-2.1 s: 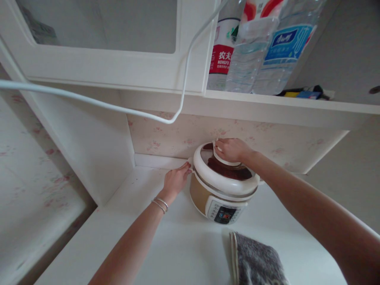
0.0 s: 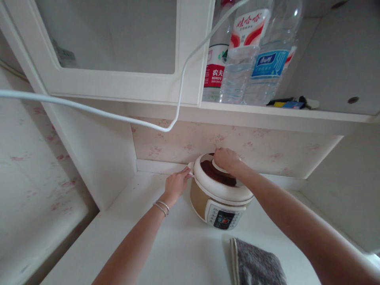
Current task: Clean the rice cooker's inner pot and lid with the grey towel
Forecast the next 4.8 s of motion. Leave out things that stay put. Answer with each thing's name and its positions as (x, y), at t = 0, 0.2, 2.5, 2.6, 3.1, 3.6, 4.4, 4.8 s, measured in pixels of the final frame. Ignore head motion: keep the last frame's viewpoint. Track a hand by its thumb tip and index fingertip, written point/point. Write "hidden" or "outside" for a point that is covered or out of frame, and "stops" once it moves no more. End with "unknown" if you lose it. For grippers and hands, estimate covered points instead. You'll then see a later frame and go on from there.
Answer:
gold and white rice cooker: (218, 203) (218, 203) (219, 204) (220, 204) (220, 203) (218, 206) (248, 225) (248, 225)
grey towel: (256, 265) (256, 265) (287, 164) (256, 147) (232, 155) (245, 175) (299, 185) (243, 184)
left hand: (190, 176)/(191, 170) (190, 175)/(192, 169) (190, 177)/(191, 170) (191, 177)/(191, 170) (190, 177)/(190, 170) (190, 180)/(191, 170) (240, 217)/(232, 182) (228, 172)/(227, 169)

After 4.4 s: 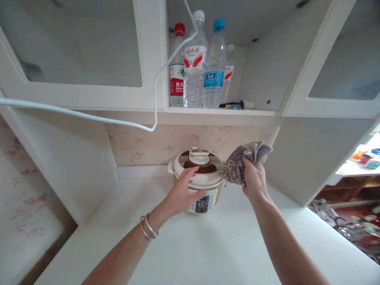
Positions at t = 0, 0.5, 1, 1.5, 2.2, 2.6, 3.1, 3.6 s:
grey towel: (243, 162) (206, 167) (192, 156) (193, 160) (209, 182) (191, 178) (185, 166) (196, 177)
left hand: (205, 191)/(200, 168) (195, 160)/(196, 159) (186, 143)/(182, 144) (192, 146)/(192, 147) (218, 176)/(204, 168) (190, 162)/(190, 160) (185, 155)/(188, 154) (195, 163)/(190, 160)
right hand: (243, 154)/(243, 150) (230, 166)/(219, 158) (225, 225)/(221, 226) (224, 230)/(218, 230) stops

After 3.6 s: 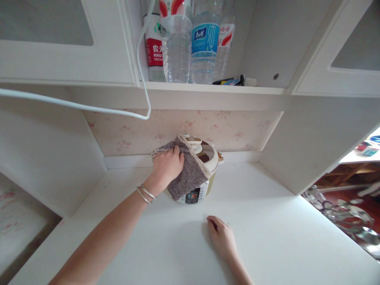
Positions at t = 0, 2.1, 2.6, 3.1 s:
gold and white rice cooker: (193, 190) (197, 183) (230, 178) (240, 177)
white and brown cooker lid: (198, 155) (198, 155) (233, 153) (246, 154)
grey towel: (183, 169) hidden (275, 239) (272, 238)
left hand: (182, 154)/(178, 150) (173, 170)/(176, 165) (210, 169)/(208, 166) (219, 178)/(219, 182)

